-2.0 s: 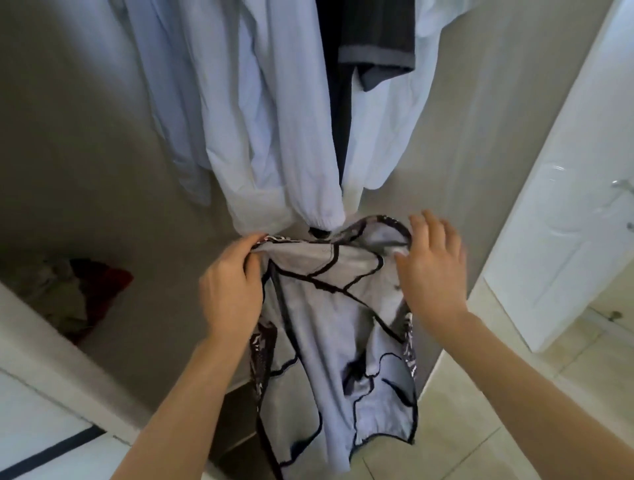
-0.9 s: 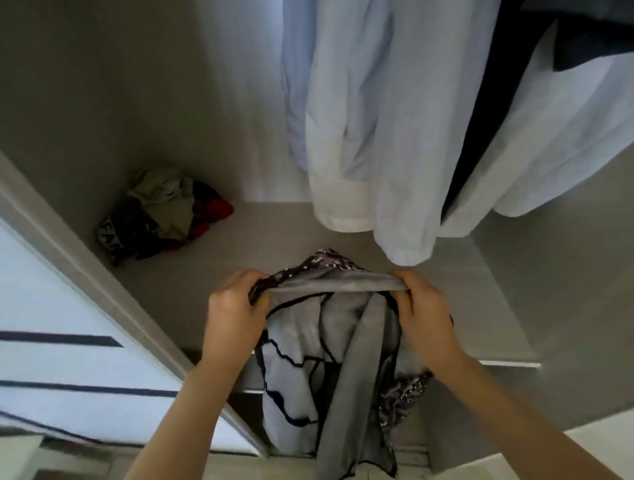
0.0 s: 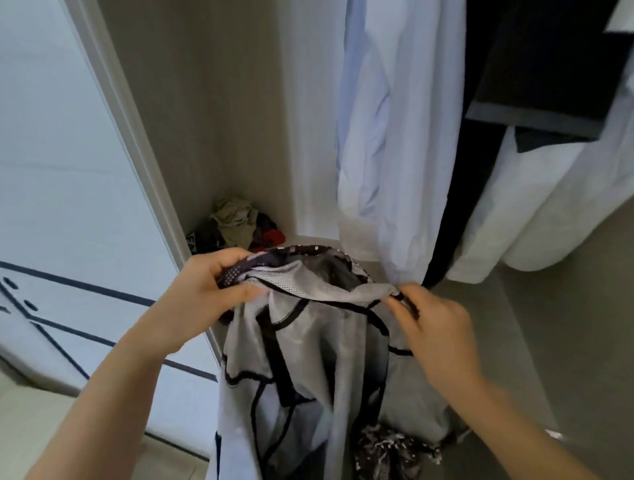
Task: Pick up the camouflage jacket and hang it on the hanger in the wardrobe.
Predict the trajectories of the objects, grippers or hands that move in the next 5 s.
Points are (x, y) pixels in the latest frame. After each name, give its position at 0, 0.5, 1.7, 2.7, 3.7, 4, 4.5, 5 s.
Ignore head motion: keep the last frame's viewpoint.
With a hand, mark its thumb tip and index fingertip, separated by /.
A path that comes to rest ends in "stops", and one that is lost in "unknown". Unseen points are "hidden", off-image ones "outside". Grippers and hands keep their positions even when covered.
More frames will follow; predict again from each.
camouflage jacket: (317, 366) (281, 271) (242, 34) (239, 26) (253, 73) (275, 109) (302, 225) (265, 327)
lavender wire hanger: hidden hidden outside outside outside outside outside (454, 103)
left hand: (273, 292)/(273, 274) (229, 128)/(237, 130) outside outside outside outside (254, 19)/(246, 43) (222, 148)/(219, 149)
right hand: (388, 296)/(395, 300) (325, 224)/(340, 225) outside outside outside outside outside (606, 101)/(617, 143)

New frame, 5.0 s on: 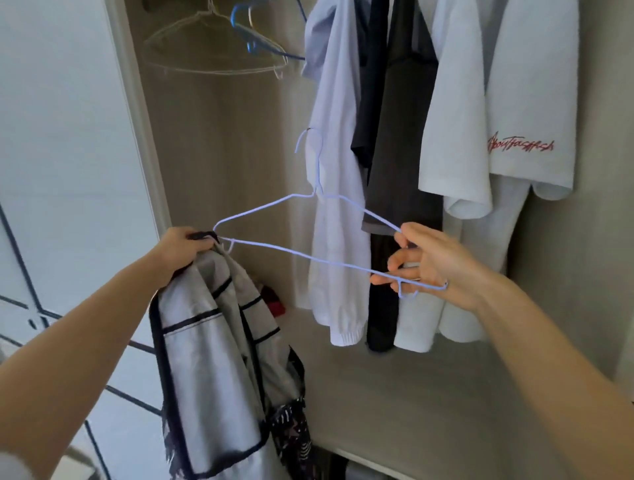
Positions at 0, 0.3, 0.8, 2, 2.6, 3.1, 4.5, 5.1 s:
camouflage jacket: (226, 366) (215, 385) (228, 383) (240, 363) (229, 346) (246, 349) (250, 343) (244, 357)
lavender wire hanger: (319, 228) (319, 251) (269, 292) (281, 230) (278, 208) (245, 222) (260, 238) (276, 264)
left hand: (213, 243)/(212, 244) (197, 248)/(192, 251) (246, 232)/(241, 237) (255, 212)/(256, 206) (256, 186)/(254, 186) (220, 205)/(217, 203) (233, 227)/(230, 220) (251, 248)/(265, 234)
right hand: (401, 228)/(405, 250) (402, 252)/(411, 273) (350, 284)/(356, 304) (380, 318)/(380, 293) (294, 376)/(313, 372) (381, 301)/(392, 320) (370, 253)/(384, 226) (310, 231)/(322, 247)

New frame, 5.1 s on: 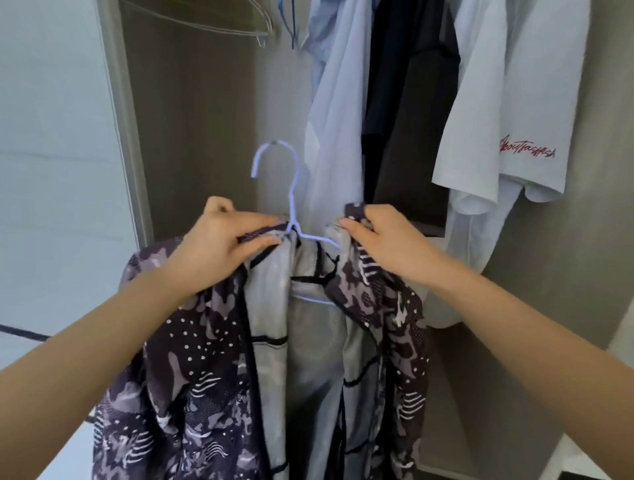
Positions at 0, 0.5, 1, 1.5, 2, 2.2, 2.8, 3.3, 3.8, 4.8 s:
camouflage jacket: (267, 356) (289, 352) (325, 336) (324, 339) (338, 325) (337, 316) (328, 253) (367, 174) (389, 128) (291, 102)
lavender wire hanger: (299, 252) (280, 244) (314, 235) (318, 224) (328, 198) (332, 192) (307, 125) (336, 2) outside outside
left hand: (282, 234)/(286, 219) (241, 229)/(239, 222) (198, 201)/(200, 204) (268, 221)/(263, 229) (312, 222)/(272, 211) (291, 204)/(269, 188) (258, 135)/(246, 145) (302, 56)/(291, 70) outside (310, 38)/outside
right hand: (338, 218)/(345, 236) (340, 226)/(355, 246) (372, 214)/(404, 197) (369, 212)/(383, 232) (377, 187)/(381, 204) (391, 185)/(390, 199) (428, 143)/(433, 180) outside outside outside

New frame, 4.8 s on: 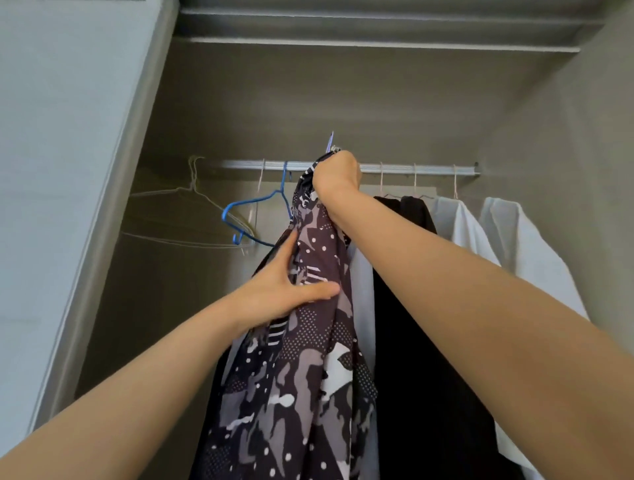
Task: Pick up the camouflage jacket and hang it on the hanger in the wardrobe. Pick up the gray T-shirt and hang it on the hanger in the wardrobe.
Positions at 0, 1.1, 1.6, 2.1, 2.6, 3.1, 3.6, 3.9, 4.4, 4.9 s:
camouflage jacket: (302, 341) (285, 345) (285, 384) (277, 459) stops
lavender wire hanger: (330, 144) (302, 188) (309, 186) hidden hidden hidden hidden hidden hidden hidden
left hand: (340, 289)/(309, 228) (285, 296)/(296, 304) (273, 340)/(274, 322) outside unknown
right hand: (330, 167)/(330, 163) (306, 216)/(311, 200) (295, 278)/(303, 241) outside/(245, 424) unknown

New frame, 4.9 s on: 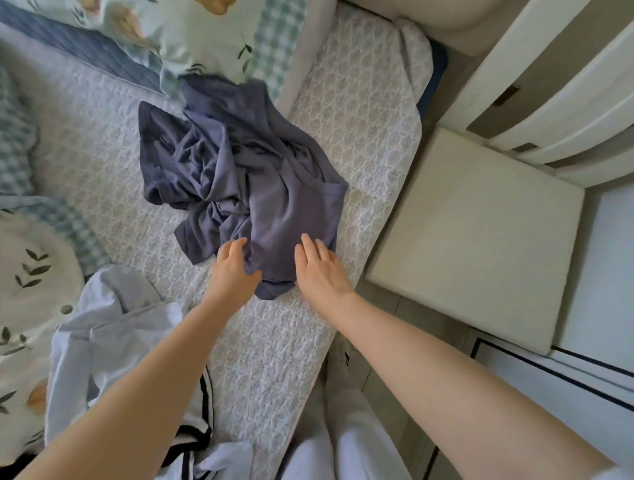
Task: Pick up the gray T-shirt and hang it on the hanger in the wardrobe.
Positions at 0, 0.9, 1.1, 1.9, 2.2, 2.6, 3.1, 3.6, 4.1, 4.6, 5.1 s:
gray T-shirt: (243, 183) (260, 185) (267, 201) outside outside hidden hidden hidden hidden hidden hidden
left hand: (256, 271)/(245, 240) (327, 274)/(328, 269) (345, 317)/(349, 315) (429, 432)/(415, 430) unknown
right hand: (309, 280)/(308, 253) (346, 231)/(346, 248) (342, 231)/(332, 244) outside unknown

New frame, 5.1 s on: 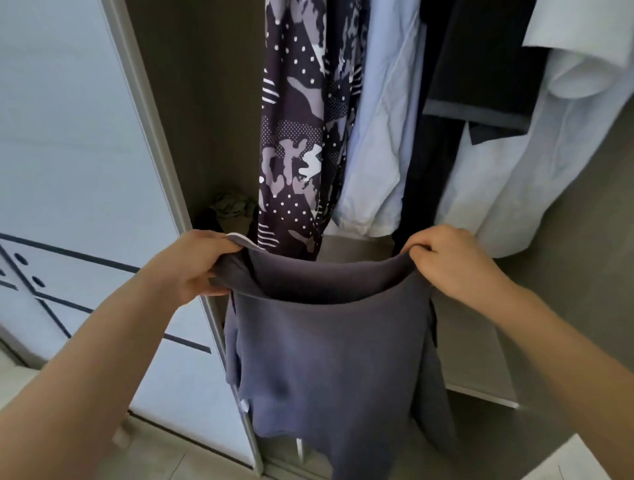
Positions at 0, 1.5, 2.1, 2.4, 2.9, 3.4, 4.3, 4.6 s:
gray T-shirt: (332, 356) (185, 71) (248, 36) (254, 31) (241, 33) (236, 52) (237, 211) (245, 236)
left hand: (237, 250)/(244, 247) outside outside outside outside outside (206, 18)/(196, 49) (214, 56)/(210, 70)
right hand: (416, 246)/(399, 262) outside outside outside outside outside outside (506, 25)/(490, 48)

